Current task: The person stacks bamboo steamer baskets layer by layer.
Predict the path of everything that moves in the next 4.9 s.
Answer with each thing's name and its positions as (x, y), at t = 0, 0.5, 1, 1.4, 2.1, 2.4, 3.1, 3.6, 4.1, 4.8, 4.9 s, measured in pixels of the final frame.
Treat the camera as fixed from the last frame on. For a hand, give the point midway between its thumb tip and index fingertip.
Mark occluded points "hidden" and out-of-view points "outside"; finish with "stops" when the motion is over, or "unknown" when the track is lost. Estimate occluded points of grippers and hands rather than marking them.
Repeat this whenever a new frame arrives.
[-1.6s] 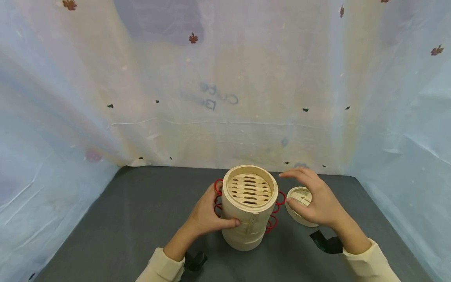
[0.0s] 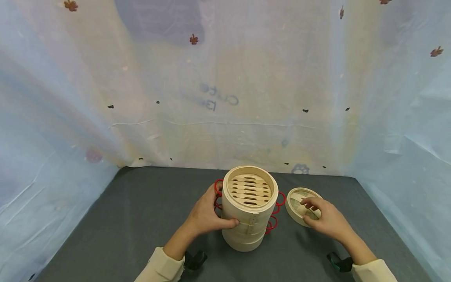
round bamboo steamer lid: (307, 207) (307, 207) (307, 207) (307, 207) (310, 205) (312, 201) (315, 191) (309, 179) (299, 167) (281, 161) (279, 161)
right hand: (300, 211) (301, 216) (299, 221) (300, 221) (304, 214) (306, 211) (311, 201) (306, 190) (299, 180) (283, 176) (281, 178)

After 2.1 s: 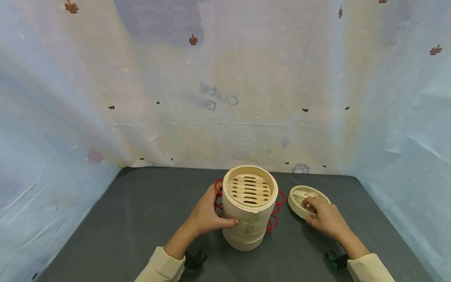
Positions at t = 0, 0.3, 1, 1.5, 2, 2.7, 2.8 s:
round bamboo steamer lid: (309, 204) (312, 201) (314, 190) (309, 178) (298, 166) (280, 160) (278, 160)
right hand: (304, 213) (306, 211) (310, 200) (306, 189) (299, 179) (283, 175) (281, 177)

